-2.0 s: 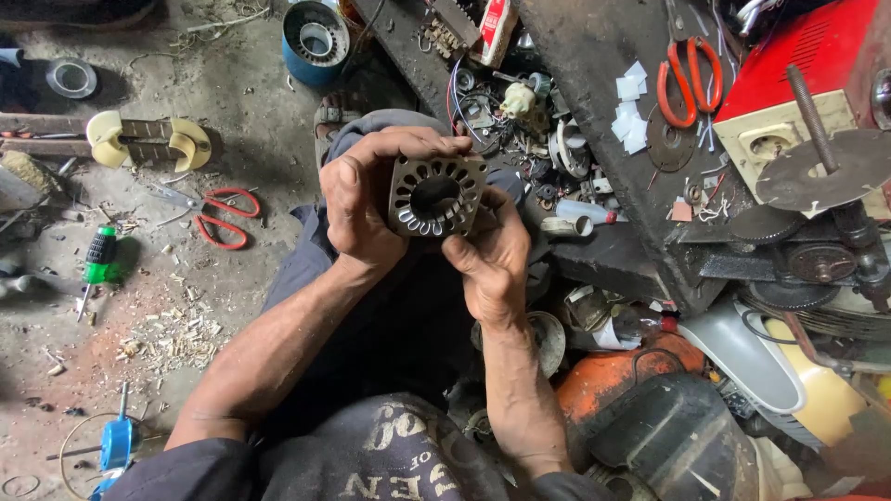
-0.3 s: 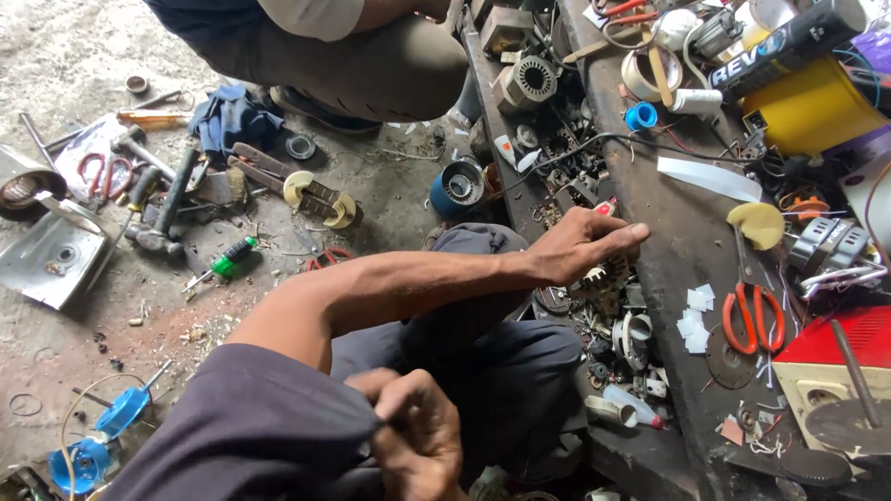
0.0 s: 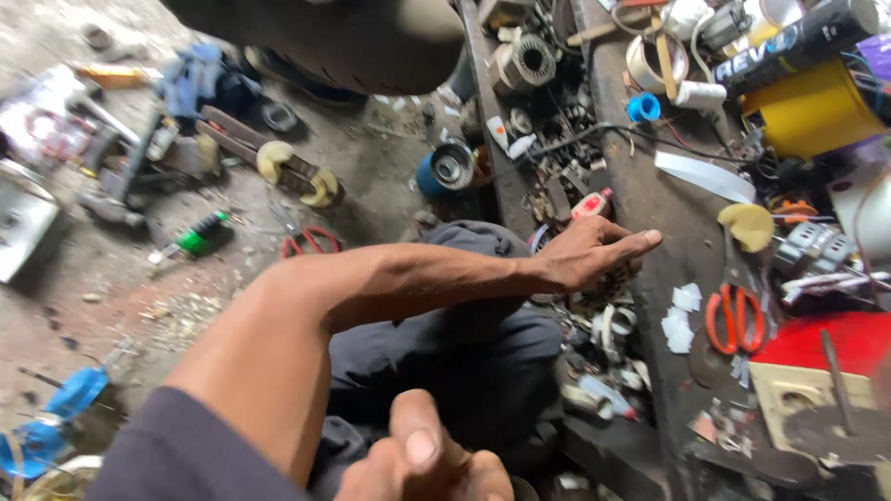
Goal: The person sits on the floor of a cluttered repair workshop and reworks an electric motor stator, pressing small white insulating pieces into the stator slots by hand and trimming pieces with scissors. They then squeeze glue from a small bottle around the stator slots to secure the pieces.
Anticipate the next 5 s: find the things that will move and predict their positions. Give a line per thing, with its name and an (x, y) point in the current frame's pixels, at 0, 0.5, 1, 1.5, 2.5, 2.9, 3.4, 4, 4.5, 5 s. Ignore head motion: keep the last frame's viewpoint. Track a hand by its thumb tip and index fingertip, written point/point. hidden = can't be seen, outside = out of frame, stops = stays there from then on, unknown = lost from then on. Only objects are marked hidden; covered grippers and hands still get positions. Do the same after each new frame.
square metal motor stator: (601, 283) (616, 284) (599, 263) (584, 231) (585, 254) (564, 274) (568, 275) (547, 278) (542, 281) (538, 265)
small white insulating piece: hidden hidden hidden hidden hidden hidden (669, 332) (651, 312) (592, 279) (578, 277)
left hand: (655, 238)/(629, 276) (669, 243)/(643, 285) (643, 205)/(611, 249) (611, 164)/(622, 207) (583, 197)/(611, 225) (557, 296)/(559, 265) (562, 299)/(561, 274) (584, 295)/(579, 283) (583, 298)/(580, 285) (580, 281)/(569, 279)

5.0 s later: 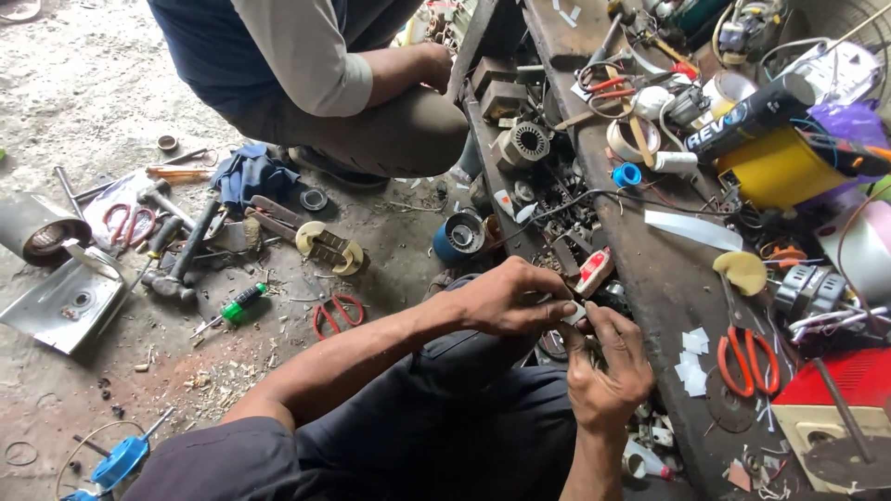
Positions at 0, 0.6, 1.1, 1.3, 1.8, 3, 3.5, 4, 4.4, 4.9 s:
square metal motor stator: (536, 303) (535, 301) (542, 302) (549, 305) (553, 307) (546, 305) (524, 312) (526, 336) (520, 348) (514, 357)
small white insulating piece: (574, 313) (572, 309) (554, 335) (529, 343) (518, 331) (509, 335) (503, 333) hidden hidden hidden
left hand: (573, 314)/(566, 315) (572, 309)/(572, 317) (559, 275)/(571, 303) (535, 258)/(566, 292) (533, 291)/(564, 296) (519, 299)/(551, 297) (537, 310)/(548, 299) (499, 304)/(549, 336) (500, 312)/(551, 354) (493, 349)/(554, 370)
right hand: (567, 323)/(590, 307) (560, 313)/(581, 303) (554, 343)/(565, 332) (532, 350)/(533, 336) (516, 338)/(524, 328) (503, 339)/(515, 332) (501, 340)/(525, 331) (499, 366)/(547, 324) (493, 373)/(538, 337) (487, 376)/(533, 349)

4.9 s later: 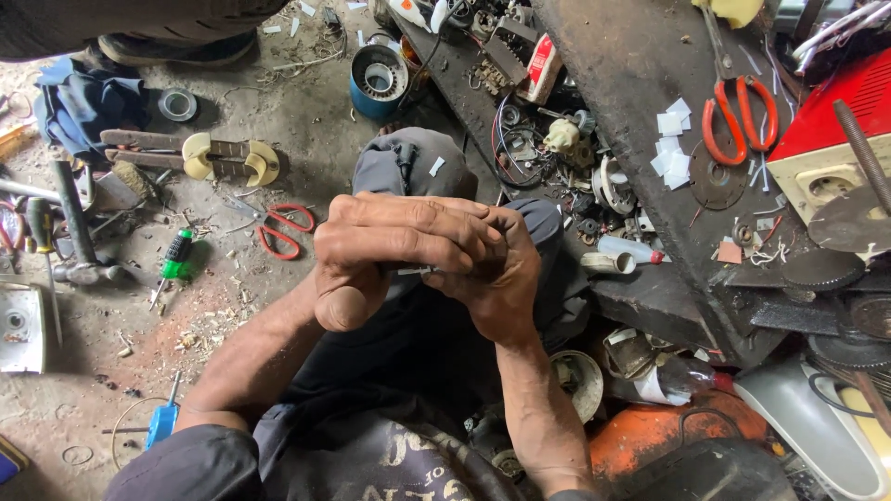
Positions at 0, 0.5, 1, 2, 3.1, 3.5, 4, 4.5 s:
square metal motor stator: (425, 257) (419, 247) (397, 191) (427, 185) (434, 189) (444, 181) stops
small white insulating piece: hidden hidden hidden (486, 182) (442, 211) (438, 212) (434, 214) (476, 206)
left hand: (327, 322)/(464, 273) (399, 237)/(454, 249) (384, 177)/(435, 175) (479, 185)/(479, 192) (436, 150)/(466, 155) (439, 169)/(462, 166) (431, 160)/(457, 157) (458, 163)/(464, 162)
right hand: (420, 271)/(465, 220) (426, 277)/(471, 208) (632, 176)/(653, 165) (478, 196)/(510, 157) (444, 218)/(445, 205) (440, 209)/(445, 200) (431, 219)/(439, 202) (478, 211)/(487, 191)

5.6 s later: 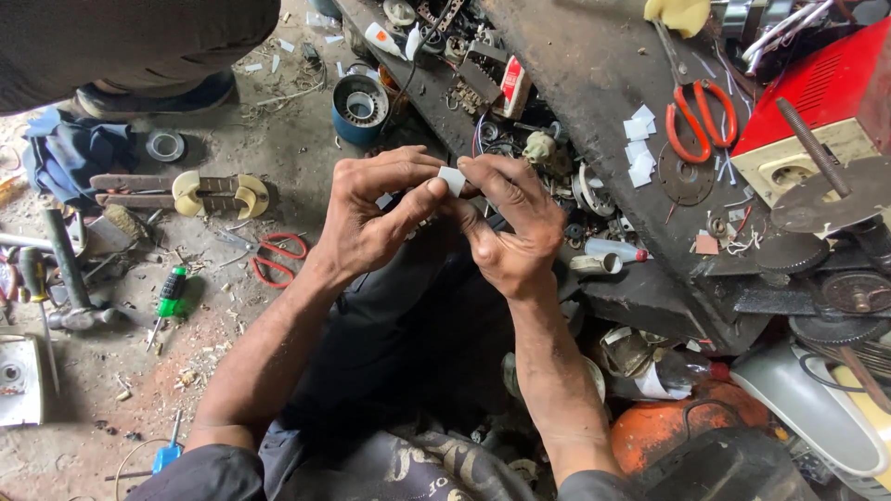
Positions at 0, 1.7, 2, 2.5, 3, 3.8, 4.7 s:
square metal motor stator: (411, 206) hidden (592, 43) (592, 43) (592, 43) (592, 43) hidden
orange-handled scissors: (693, 103) (693, 103) (693, 103) (693, 103) (681, 107) (597, 248) (562, 271)
small white insulating piece: (451, 180) (632, 236) (640, 186) (596, 154) (571, 139) (583, 160) (586, 170)
right hand: (451, 193)/(464, 163) (616, 241)/(648, 224) (634, 192)/(664, 177) (598, 144)/(607, 127) (678, 130)/(693, 118) (572, 244)/(566, 258) (555, 261)/(535, 277)

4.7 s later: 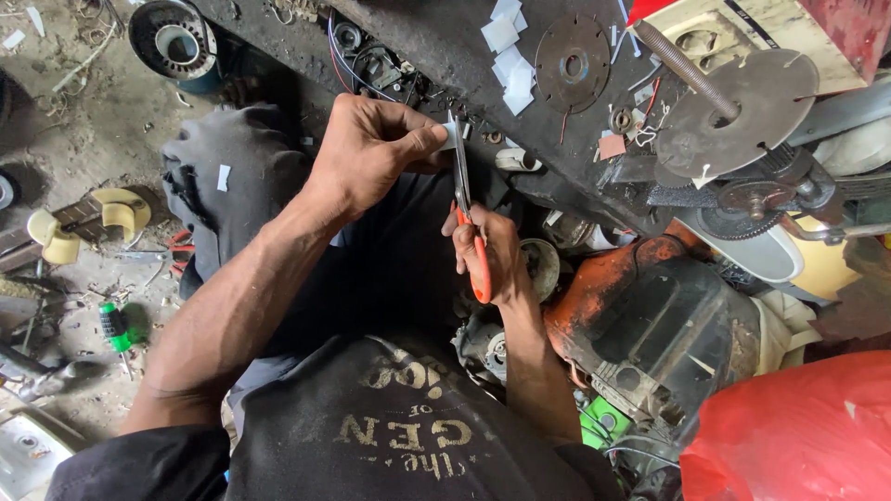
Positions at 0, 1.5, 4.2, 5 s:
orange-handled scissors: (469, 225) (457, 234) (430, 246) (430, 246)
right hand: (458, 222)/(447, 234) (442, 238)/(451, 239) outside (398, 12)/(401, 8)

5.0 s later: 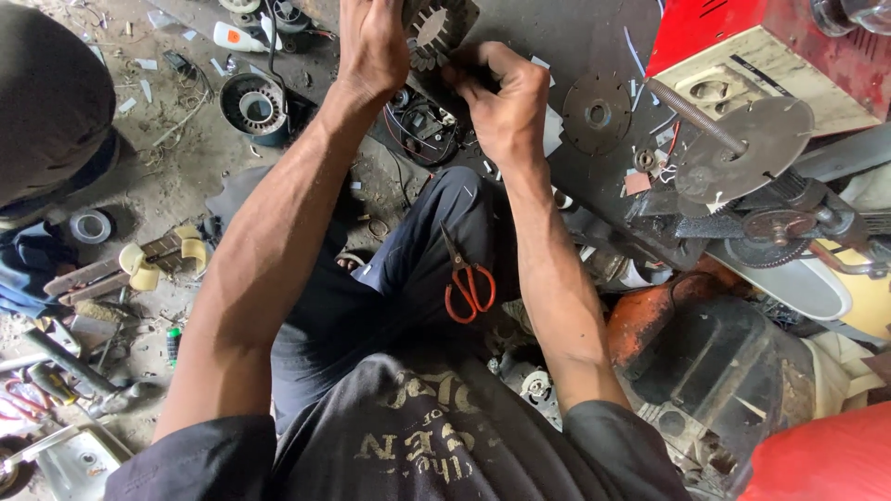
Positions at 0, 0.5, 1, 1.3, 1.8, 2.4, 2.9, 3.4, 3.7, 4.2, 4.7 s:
square metal motor stator: hidden (466, 82) (478, 131) (486, 131) (480, 11) (483, 26) (469, 20) (484, 37) (483, 33) (471, 36) (467, 36)
small white insulating piece: hidden hidden hidden hidden hidden (576, 136) (574, 73) (532, 29) (529, 24) (525, 34) (500, 57)
right hand: (444, 73)/(448, 69) (457, 135)/(515, 37) (460, 163)/(519, 89) (466, 163)/(521, 110) (533, 157)/(555, 135) (577, 146)/(586, 142) (581, 78)/(590, 58) (517, 56)/(548, 6) (514, 47)/(542, 11) (507, 57)/(538, 22) (485, 79)/(505, 51)

